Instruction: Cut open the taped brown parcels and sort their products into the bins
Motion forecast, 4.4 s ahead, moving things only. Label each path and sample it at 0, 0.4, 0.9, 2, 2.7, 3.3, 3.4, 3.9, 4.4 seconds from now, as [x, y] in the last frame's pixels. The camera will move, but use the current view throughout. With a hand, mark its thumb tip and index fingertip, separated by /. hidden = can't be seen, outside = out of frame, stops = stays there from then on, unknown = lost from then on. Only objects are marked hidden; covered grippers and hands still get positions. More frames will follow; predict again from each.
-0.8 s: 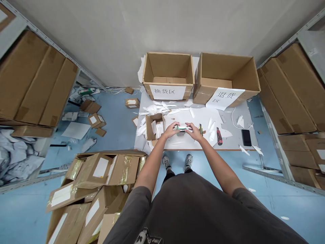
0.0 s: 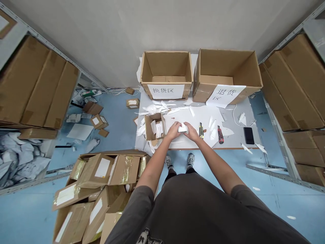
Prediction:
small white product box: [183, 128] [183, 128] [183, 127] [222, 58] [213, 74] hidden hidden hidden hidden
small open cardboard carton: [154, 127] [154, 127] [154, 127] [154, 127] [154, 127] [157, 125] [159, 125] [160, 124] [217, 118]
left hand: [180, 133]/[183, 127] [182, 134]/[182, 127] [181, 133]/[181, 125] [214, 67]/[221, 55] [180, 89]/[182, 73] [154, 140]/[156, 131] [155, 145]/[157, 138] [155, 141]/[159, 139] [216, 142]/[221, 140]
right hand: [184, 133]/[183, 124] [183, 133]/[182, 122] [183, 132]/[181, 120] [216, 70]/[219, 53] [195, 84]/[194, 68] [161, 136]/[159, 125] [164, 141]/[161, 132] [168, 140]/[164, 138] [234, 145]/[229, 142]

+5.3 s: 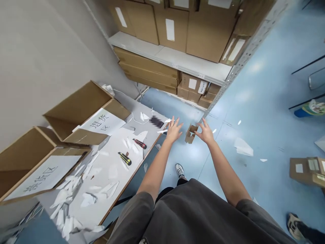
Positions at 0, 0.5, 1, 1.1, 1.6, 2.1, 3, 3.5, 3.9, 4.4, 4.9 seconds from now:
taped brown parcel with white labels: outside outside outside outside outside outside outside outside [65, 190] [115, 177] [106, 184]
left hand: [181, 133]/[184, 124] [135, 149]/[131, 139] outside outside outside outside outside outside [69, 223]/[35, 234] [107, 206]/[94, 202] [97, 212]/[84, 209]
right hand: [195, 132]/[196, 124] [155, 133]/[150, 124] outside outside outside outside outside outside [89, 178]/[76, 175] [123, 181]/[118, 174] [114, 186]/[112, 180]

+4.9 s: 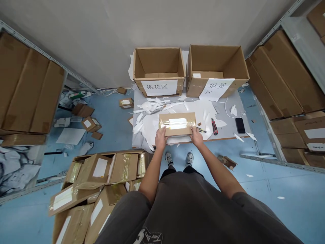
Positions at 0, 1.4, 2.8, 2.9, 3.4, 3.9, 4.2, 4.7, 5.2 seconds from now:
taped brown parcel with white labels: [177, 125] [165, 118] [172, 122] [172, 122] [175, 118] [174, 117] [174, 116] [175, 125] [176, 121]
left hand: [168, 137]/[165, 127] [156, 131]/[151, 121] [168, 133]/[164, 123] [167, 131]/[164, 123] [173, 139]/[169, 127] [171, 134]/[169, 126] [171, 134]/[169, 126] [168, 126]/[165, 119] [168, 117]/[164, 110]
right hand: [190, 135]/[191, 129] [180, 127]/[180, 120] [179, 141]/[179, 127] [178, 139]/[178, 127] [183, 134]/[182, 123] [181, 133]/[181, 124] [181, 133]/[182, 124] [179, 125]/[180, 116] [181, 121]/[181, 112]

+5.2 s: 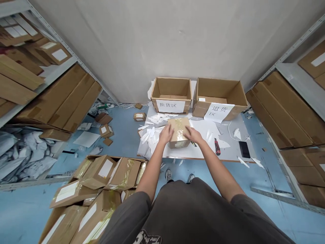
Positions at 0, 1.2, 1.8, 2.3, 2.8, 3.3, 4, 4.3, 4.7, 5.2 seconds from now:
left hand: [173, 129]/[170, 123] [173, 126]/[168, 119] [174, 145]/[172, 134] [173, 127]/[170, 121] [176, 133]/[174, 126] [172, 130]/[172, 125] [173, 150]/[170, 137] [174, 144]/[171, 134] [177, 147]/[171, 136] [175, 148]/[168, 138]
right hand: [184, 133]/[186, 126] [184, 125]/[185, 118] [184, 145]/[184, 135] [187, 124]/[187, 120] [185, 135]/[186, 126] [187, 130]/[187, 124] [181, 148]/[182, 136] [180, 147]/[181, 135] [181, 147]/[184, 135] [180, 146]/[178, 135]

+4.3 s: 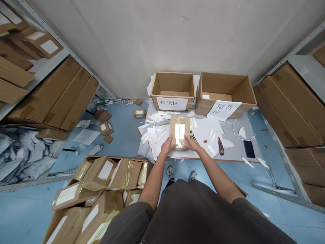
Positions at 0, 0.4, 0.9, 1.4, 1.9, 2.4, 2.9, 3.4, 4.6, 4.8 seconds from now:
left hand: [177, 145]/[173, 135] [179, 148]/[173, 137] [178, 149]/[170, 138] [171, 149]/[166, 139] [175, 146]/[169, 136] [173, 149]/[166, 140] [178, 148]/[171, 135] [176, 149]/[169, 141] [176, 148]/[168, 140] [175, 149]/[166, 137]

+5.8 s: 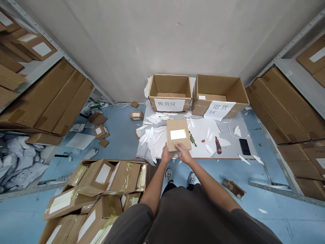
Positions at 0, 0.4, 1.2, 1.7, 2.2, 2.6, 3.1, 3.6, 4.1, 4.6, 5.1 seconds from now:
yellow and black utility knife: [192, 139] [192, 139] [192, 139] [192, 139] [192, 139] [192, 139] [191, 137] [199, 141] [196, 137] [175, 123] [169, 125]
left hand: [174, 153]/[166, 141] [177, 152]/[172, 139] [176, 152]/[172, 139] [176, 152]/[166, 139] [167, 152]/[161, 142] [175, 141]/[172, 134] [174, 142]/[171, 135] [174, 142]/[171, 134] [174, 140]/[170, 133] [172, 140]/[165, 125] [177, 138]/[165, 127]
right hand: [179, 154]/[175, 145] [185, 151]/[186, 140] [185, 151]/[185, 140] [183, 150]/[181, 141] [178, 151]/[174, 146] [193, 139]/[192, 135] [193, 140]/[192, 137] [197, 145]/[200, 142] [194, 140]/[196, 138] [175, 126]/[174, 121] [171, 127]/[170, 123]

